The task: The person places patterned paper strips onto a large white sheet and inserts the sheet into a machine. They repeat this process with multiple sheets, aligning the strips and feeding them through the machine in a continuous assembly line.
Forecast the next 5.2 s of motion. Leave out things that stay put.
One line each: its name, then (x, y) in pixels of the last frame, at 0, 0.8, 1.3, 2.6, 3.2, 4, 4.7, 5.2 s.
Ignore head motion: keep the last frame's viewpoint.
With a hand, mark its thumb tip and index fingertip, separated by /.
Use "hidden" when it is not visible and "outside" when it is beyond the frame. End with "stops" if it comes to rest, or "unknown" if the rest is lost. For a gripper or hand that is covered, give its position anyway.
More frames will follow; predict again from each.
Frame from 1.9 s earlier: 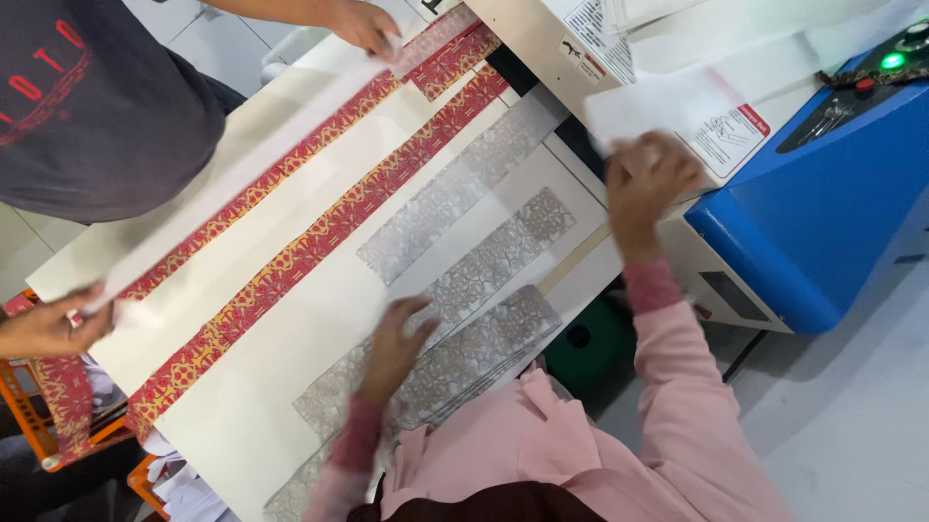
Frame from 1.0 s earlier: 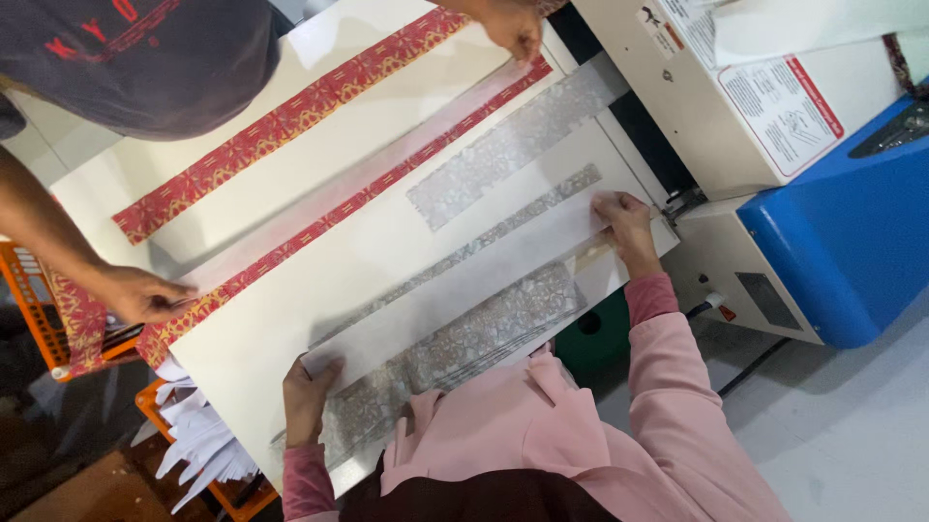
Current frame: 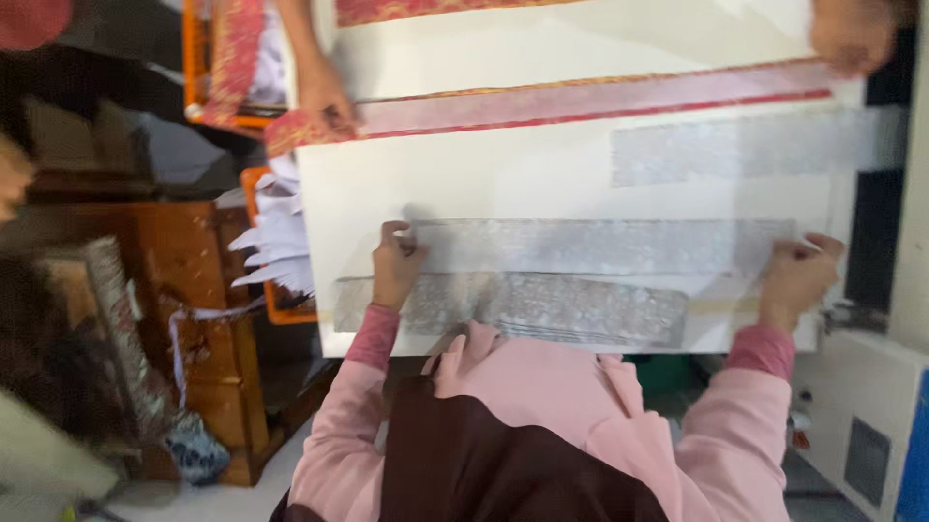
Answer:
grey patterned strip: (602, 246) (587, 259) (693, 252) (773, 255) stops
grey patterned strip: hidden hidden hidden (566, 318) (520, 315) (484, 179) (486, 207) (484, 180)
translucent white strip: (602, 246) (603, 263) (718, 256) (773, 255) stops
left hand: (426, 246)/(404, 226) (420, 260)/(418, 254) (501, 286)/(504, 260) (540, 310)/(535, 303) (461, 345)/(462, 315) (348, 206)/(306, 184) (600, 236)/(610, 192) outside
right hand: (790, 244)/(816, 232) (737, 247)/(762, 237) (772, 218)/(853, 225) (656, 331)/(676, 316) (651, 344)/(660, 322) (673, 147)/(714, 113) outside outside

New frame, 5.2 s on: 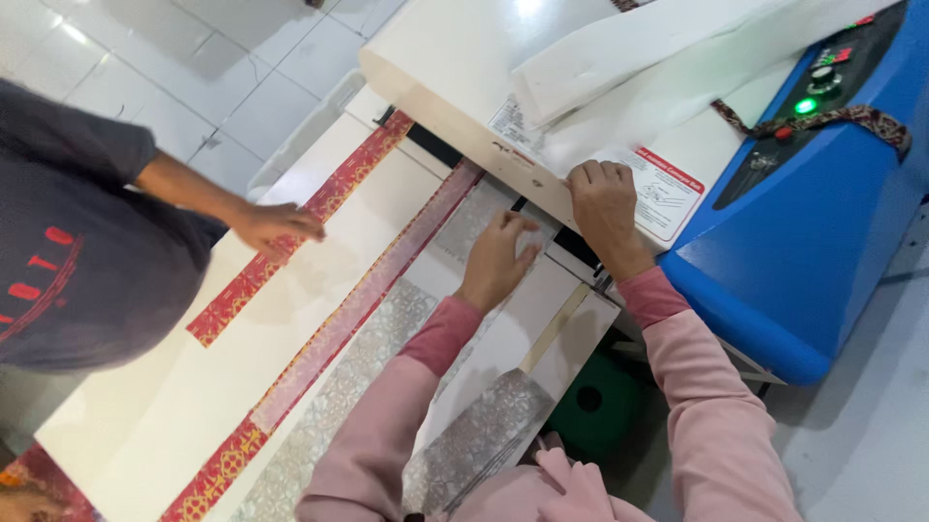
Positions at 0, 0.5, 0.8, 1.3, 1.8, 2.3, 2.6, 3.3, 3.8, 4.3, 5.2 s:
grey patterned strip: (348, 384) (348, 384) (348, 384) (348, 384) (348, 384) (348, 384) (348, 384) (348, 384) (348, 384) (259, 459) (314, 426)
translucent white strip: (653, 109) (629, 158) (606, 175) (525, 169) (462, 256) (355, 379) (308, 455) (333, 422) (323, 402) (333, 418) (345, 411)
left hand: (539, 248)/(536, 229) (545, 214)/(540, 230) (497, 249)/(493, 271) (385, 234)/(395, 237) (331, 340)/(315, 319) outside outside outside outside outside outside
right hand: (565, 184)/(575, 174) (585, 229)/(579, 236) (580, 201)/(577, 191) (630, 129)/(632, 120) (570, 220)/(539, 236) (464, 227)/(465, 217) (398, 306)/(407, 303) (403, 293)/(407, 265) (392, 292)/(395, 262) (403, 292)/(409, 265) (388, 324)/(411, 278)

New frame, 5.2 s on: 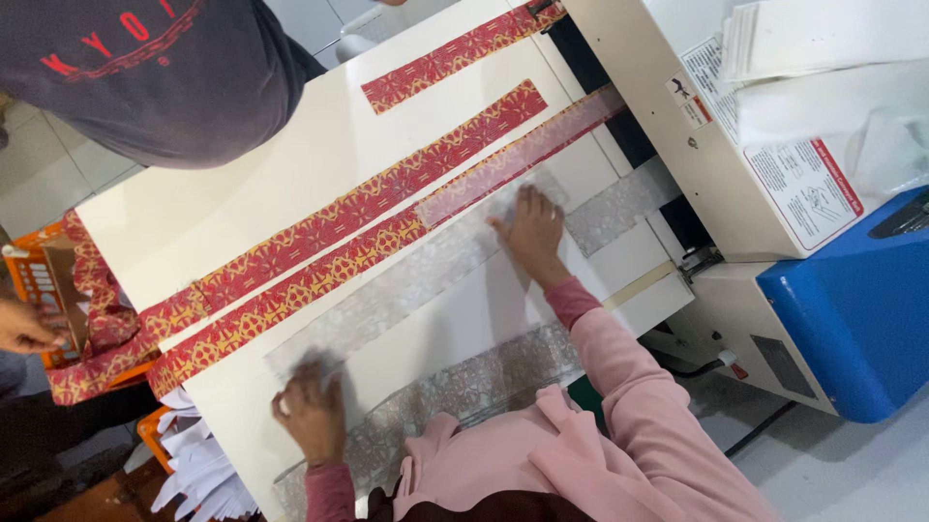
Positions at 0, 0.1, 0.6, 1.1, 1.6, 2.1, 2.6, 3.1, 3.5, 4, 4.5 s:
grey patterned strip: (414, 283) (434, 267) (510, 208) (514, 211) (550, 236) stops
grey patterned strip: hidden hidden hidden hidden (490, 392) (480, 432) (455, 399) (440, 413) (440, 393) (504, 361) (507, 371)
translucent white strip: (414, 283) (433, 267) (509, 209) (514, 211) (550, 236) stops
left hand: (336, 378)/(315, 362) (359, 364)/(339, 347) (427, 319)/(409, 296) (442, 316)/(425, 291) (467, 380)/(459, 378) (463, 428)/(458, 416) (349, 420)/(341, 409) (329, 431)/(318, 405) (327, 406)/(323, 395) (325, 399)/(309, 390) (323, 397)/(296, 370)
right hand: (488, 217)/(525, 181) (508, 200)/(552, 165) (563, 157)/(620, 128) (558, 186)/(598, 152) (559, 349)/(550, 313) (544, 385)/(537, 367) (588, 294)/(591, 282) (533, 323)/(538, 313) (531, 324)/(535, 317) (625, 257)/(628, 241) (880, 151)/outside

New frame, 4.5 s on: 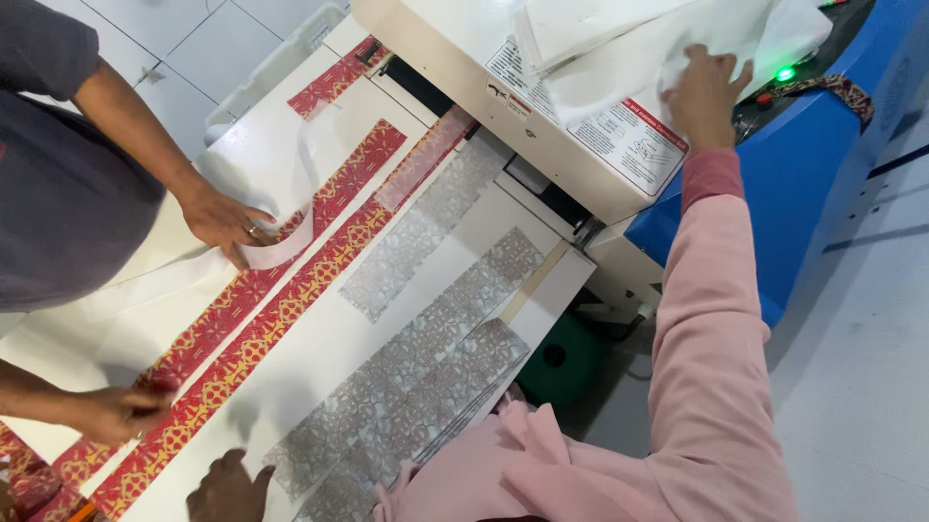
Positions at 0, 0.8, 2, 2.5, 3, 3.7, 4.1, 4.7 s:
grey patterned strip: (399, 345) (399, 345) (399, 345) (399, 345) (420, 345) (418, 331) (412, 343) (403, 358)
translucent white strip: (733, 36) (374, 358) (383, 379) (392, 367) (389, 359) (375, 356) (377, 361) (386, 367)
left hand: (273, 466)/(239, 448) (385, 361)/(374, 307) (289, 464)/(288, 456) (283, 477)/(267, 467) (291, 463)/(265, 461) (289, 457)/(255, 457) (295, 462)/(268, 463) (290, 474)/(258, 477)
right hand: (667, 84)/(691, 48) (441, 310)/(425, 283) (503, 271)/(506, 271) (515, 256)/(525, 232) (523, 239)/(533, 208) (516, 234)/(520, 211) (507, 248)/(513, 221) (510, 255)/(523, 233)

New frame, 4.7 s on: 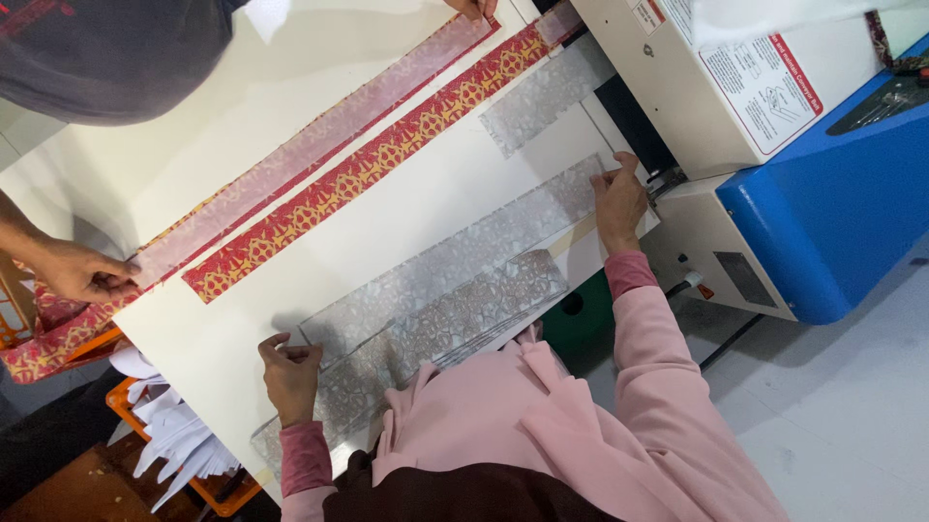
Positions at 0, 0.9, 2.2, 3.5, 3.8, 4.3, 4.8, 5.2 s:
grey patterned strip: (457, 257) (513, 198) (468, 222) stops
grey patterned strip: hidden hidden (421, 330) (322, 266) (301, 281) stops
translucent white strip: (457, 257) (512, 199) (468, 222) stops
translucent white strip: hidden hidden hidden hidden (764, 8) (717, 49) (579, 170) (377, 225)
left hand: (318, 344)/(285, 338) (417, 318)/(408, 290) (416, 371)/(411, 347) (218, 359)/(166, 356) (265, 306)/(229, 283) (543, 149)/(535, 127) (423, 234)/(426, 237) (220, 347)/(220, 350)
right hand: (593, 177)/(618, 155) (563, 145)/(624, 119) (492, 320)/(492, 303) (548, 83)/(555, 65) (637, 59)/(651, 56) (605, 102)/(610, 105) (607, 135)/(603, 127) (527, 98)/(530, 87)

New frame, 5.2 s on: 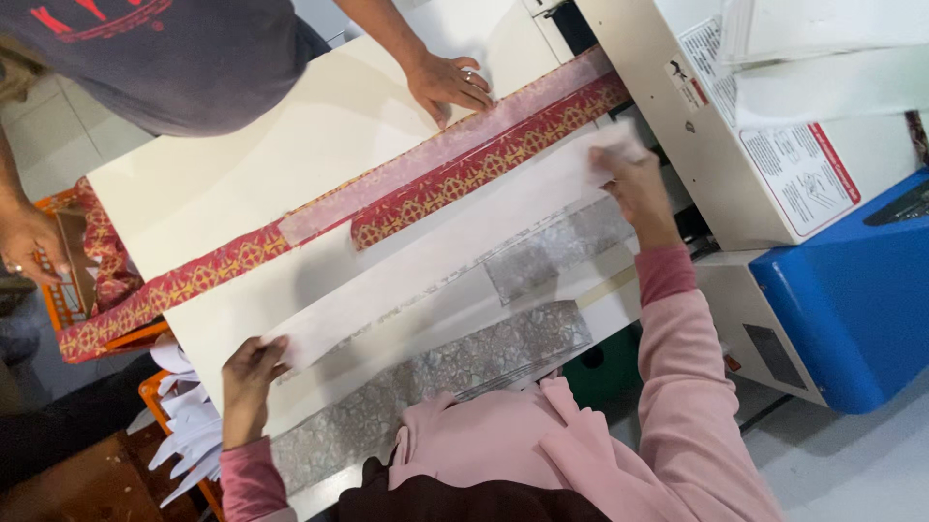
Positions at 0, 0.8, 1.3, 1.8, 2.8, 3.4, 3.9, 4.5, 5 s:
grey patterned strip: (399, 312) (399, 312) (373, 263) (389, 270) (498, 224) (504, 226) (496, 232) (505, 230) (505, 230)
grey patterned strip: hidden hidden hidden hidden hidden hidden hidden (471, 377) (444, 398)
translucent white strip: (443, 249) (420, 275) (428, 251) (422, 265) (498, 227) (504, 226) (496, 232) (505, 230) (505, 230)
left hand: (282, 341)/(281, 344) (289, 363)/(268, 354) (291, 337)/(259, 339) (277, 351)/(253, 354) (420, 321)/(408, 294) (457, 346)/(444, 314) (449, 340)/(426, 305) (456, 376)/(449, 371) (407, 437)/(402, 413)
right hand: (599, 154)/(602, 145) (547, 191)/(562, 169) (542, 175)/(556, 154) (543, 182)/(553, 161) (568, 161)/(631, 135) (552, 247)/(575, 217) (565, 182)/(622, 153) (523, 361)/(510, 325) (521, 379)/(523, 350)

